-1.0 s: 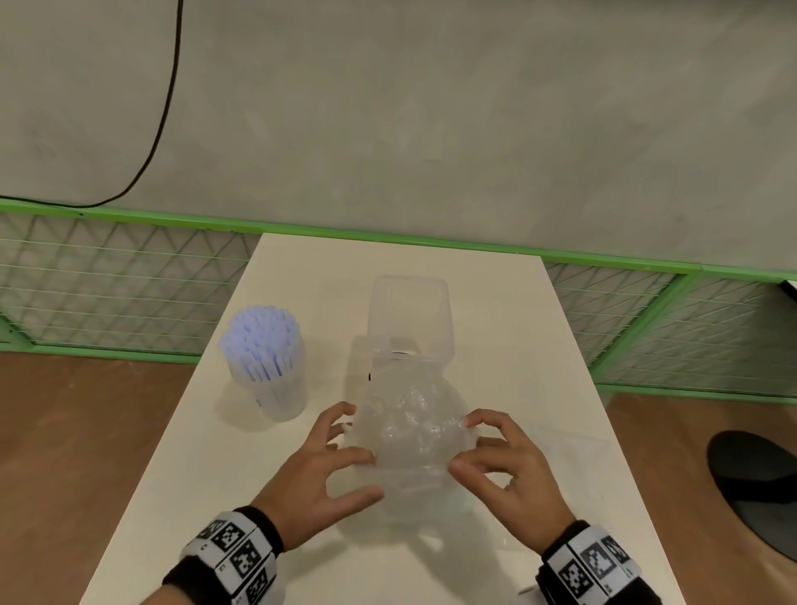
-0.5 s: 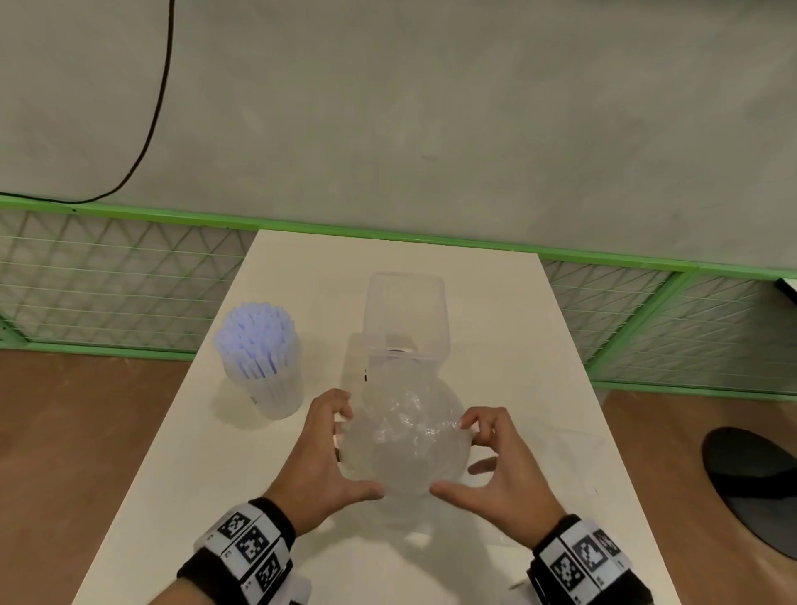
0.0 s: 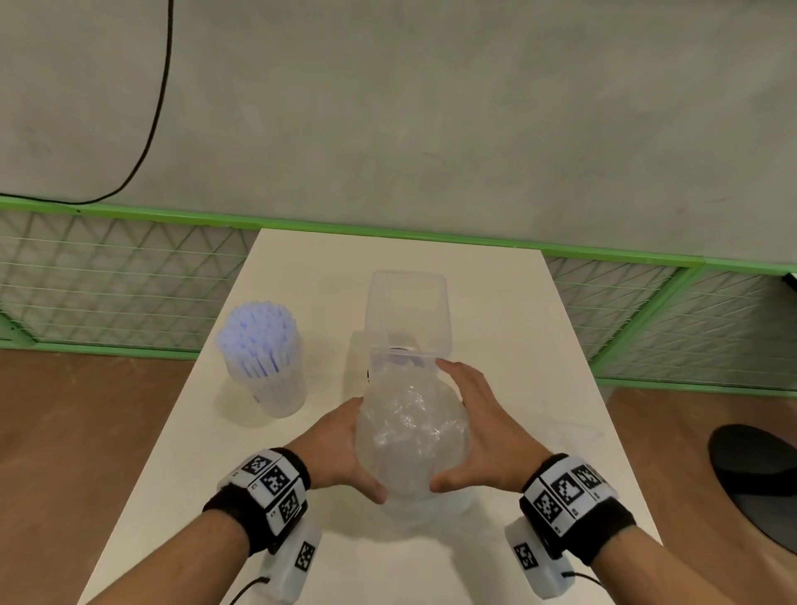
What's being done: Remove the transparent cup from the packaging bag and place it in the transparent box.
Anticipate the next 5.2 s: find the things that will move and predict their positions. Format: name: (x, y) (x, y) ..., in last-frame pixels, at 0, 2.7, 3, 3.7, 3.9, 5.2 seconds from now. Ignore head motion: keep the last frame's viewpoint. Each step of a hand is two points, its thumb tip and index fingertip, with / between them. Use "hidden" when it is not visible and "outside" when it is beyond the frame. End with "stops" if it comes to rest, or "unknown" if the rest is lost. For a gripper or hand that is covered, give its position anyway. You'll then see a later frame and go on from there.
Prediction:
clear plastic bag of wrapped straws: (412, 439) (334, 453) (322, 446) (325, 437) stops
left hand: (390, 502)/(393, 415) (318, 472)/(284, 426) (321, 505)/(305, 446) (323, 501)/(296, 434) (325, 498)/(297, 434) (324, 496)/(292, 427)
right hand: (429, 487)/(435, 367) (356, 518)/(367, 406) (351, 458)/(359, 388) (360, 399)/(358, 377) (360, 391)/(352, 375) (341, 348)/(344, 337)

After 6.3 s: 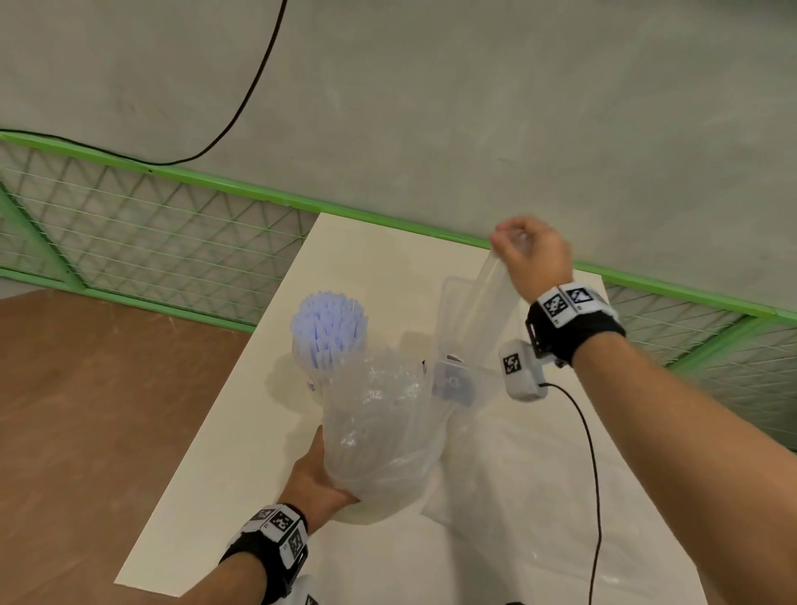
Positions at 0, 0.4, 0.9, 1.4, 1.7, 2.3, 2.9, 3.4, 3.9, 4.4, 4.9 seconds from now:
bunch of clear wrapped straws: (479, 312) (461, 329) (477, 318) (477, 318) (477, 318) (477, 318) (477, 318) (477, 318) hidden hidden hidden
bunch of clear wrapped straws: hidden hidden hidden (420, 391) (416, 388) (422, 388) (430, 390) (426, 380) (541, 258) (461, 326) (453, 328)
right hand: (489, 232)/(494, 230) (475, 300)/(457, 285) (405, 410)/(414, 360) (410, 386)/(417, 356) (417, 379)/(413, 343) (411, 355)/(413, 344) (418, 334)/(430, 329) (424, 318)/(430, 306) (577, 167)/(603, 158) (456, 322)/(462, 256) (455, 289)/(448, 266)

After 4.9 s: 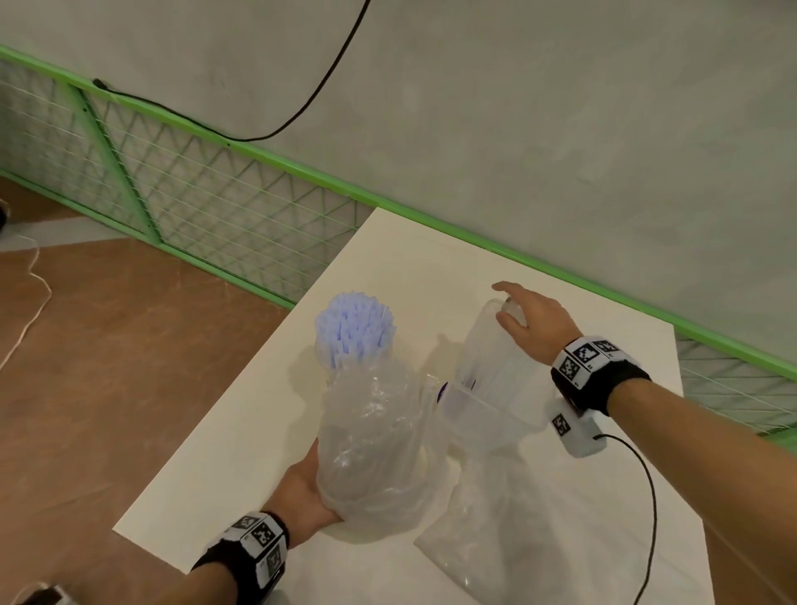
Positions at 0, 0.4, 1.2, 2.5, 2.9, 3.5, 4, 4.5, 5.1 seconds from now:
right hand: (498, 314)/(495, 288) (500, 367)/(488, 297) (485, 335)/(495, 310) (497, 323)/(509, 316) (483, 337)/(496, 298) (424, 430)/(419, 355) (404, 441)/(408, 406) (408, 434)/(407, 410) (393, 425)/(396, 384)

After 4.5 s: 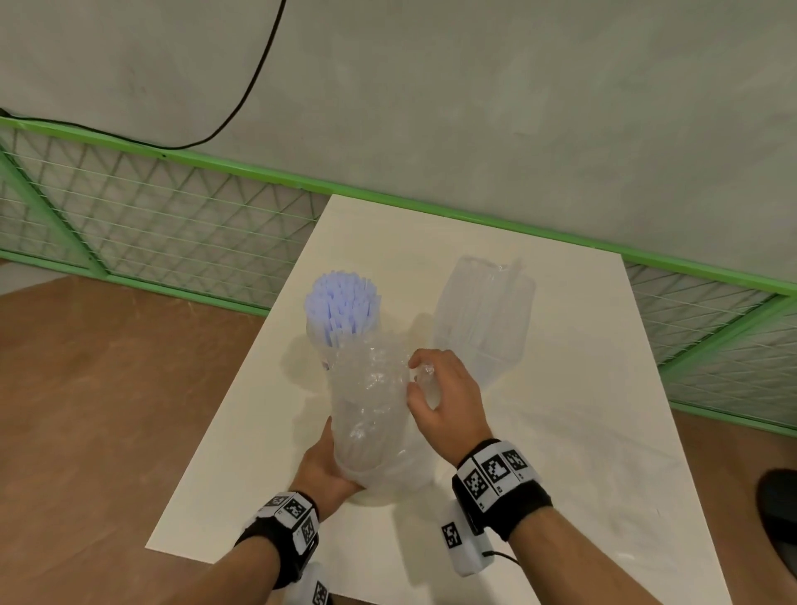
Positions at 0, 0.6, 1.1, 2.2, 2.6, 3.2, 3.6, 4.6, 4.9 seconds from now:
bunch of clear wrapped straws: (425, 392) (417, 385) (423, 385) (475, 321) hidden hidden hidden hidden hidden
left hand: (380, 480)/(358, 422) (380, 479)/(357, 423) (377, 478)/(355, 424) (377, 480)/(358, 427) (381, 477)/(360, 428) (386, 479)/(343, 400) (394, 493)/(352, 382) (390, 459)/(361, 366) (393, 454)/(356, 361)
right hand: (412, 386)/(407, 366) (398, 381)/(393, 343) (408, 367)/(413, 353) (483, 291)/(487, 248) (451, 305)/(434, 269) (397, 470)/(440, 354) (386, 471)/(411, 342) (385, 460)/(398, 342) (401, 442)/(415, 358)

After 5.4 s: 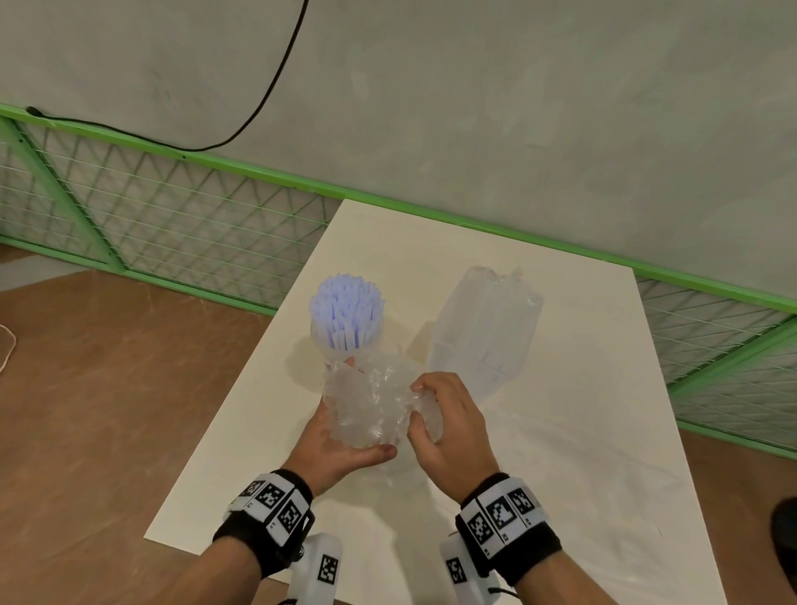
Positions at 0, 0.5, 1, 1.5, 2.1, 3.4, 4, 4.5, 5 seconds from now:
clear plastic bag of wrapped straws: (376, 409) (375, 414) (378, 419) (388, 421) (389, 418) (386, 413) (366, 408) stops
bunch of clear wrapped straws: (426, 415) (433, 400) (445, 382) (583, 251) (480, 331) hidden hidden hidden hidden
left hand: (396, 455)/(357, 365) (396, 452)/(359, 368) (394, 454)/(359, 368) (393, 453)/(358, 370) (391, 451)/(356, 369) (389, 448)/(361, 379) (396, 451)/(377, 394) stops
right hand: (415, 414)/(414, 387) (422, 381)/(419, 350) (449, 329)/(456, 304) (645, 149)/(706, 124) (486, 306)/(490, 261) (441, 425)/(420, 345) (392, 432)/(390, 410) (395, 412)/(390, 401) (384, 421)/(377, 401)

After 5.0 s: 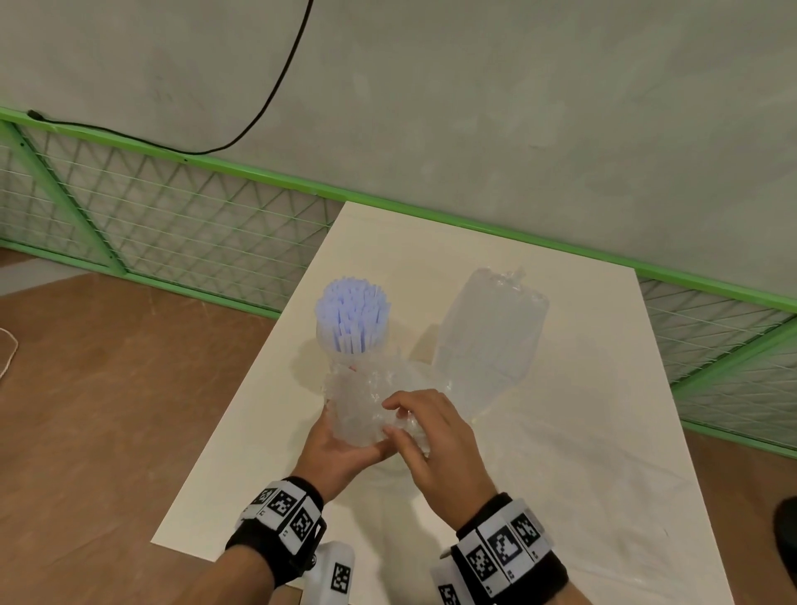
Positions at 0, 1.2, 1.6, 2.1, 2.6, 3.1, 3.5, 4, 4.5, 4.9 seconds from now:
clear plastic bag of wrapped straws: (372, 405) (393, 421) (393, 420) (390, 419) (390, 418) (385, 423) (383, 425) (384, 427) (389, 427) (391, 428)
bunch of clear wrapped straws: (410, 427) (512, 311) (479, 340) hidden hidden hidden hidden hidden hidden hidden
bunch of clear wrapped straws: hidden hidden hidden hidden hidden hidden (418, 394) (420, 391) (433, 371) (522, 294)
left hand: (403, 448)/(380, 395) (395, 441)/(367, 390) (392, 440)/(364, 385) (392, 439)/(363, 384) (391, 440)/(367, 393) stops
right hand: (393, 424)/(385, 404) (524, 238)/(534, 233) (477, 323)/(471, 275) (463, 301)/(469, 275) (468, 294)/(460, 265) (400, 402)/(379, 343) (402, 400)/(401, 381) (401, 382)/(407, 370) (411, 348)/(420, 332) (558, 206)/(580, 192)

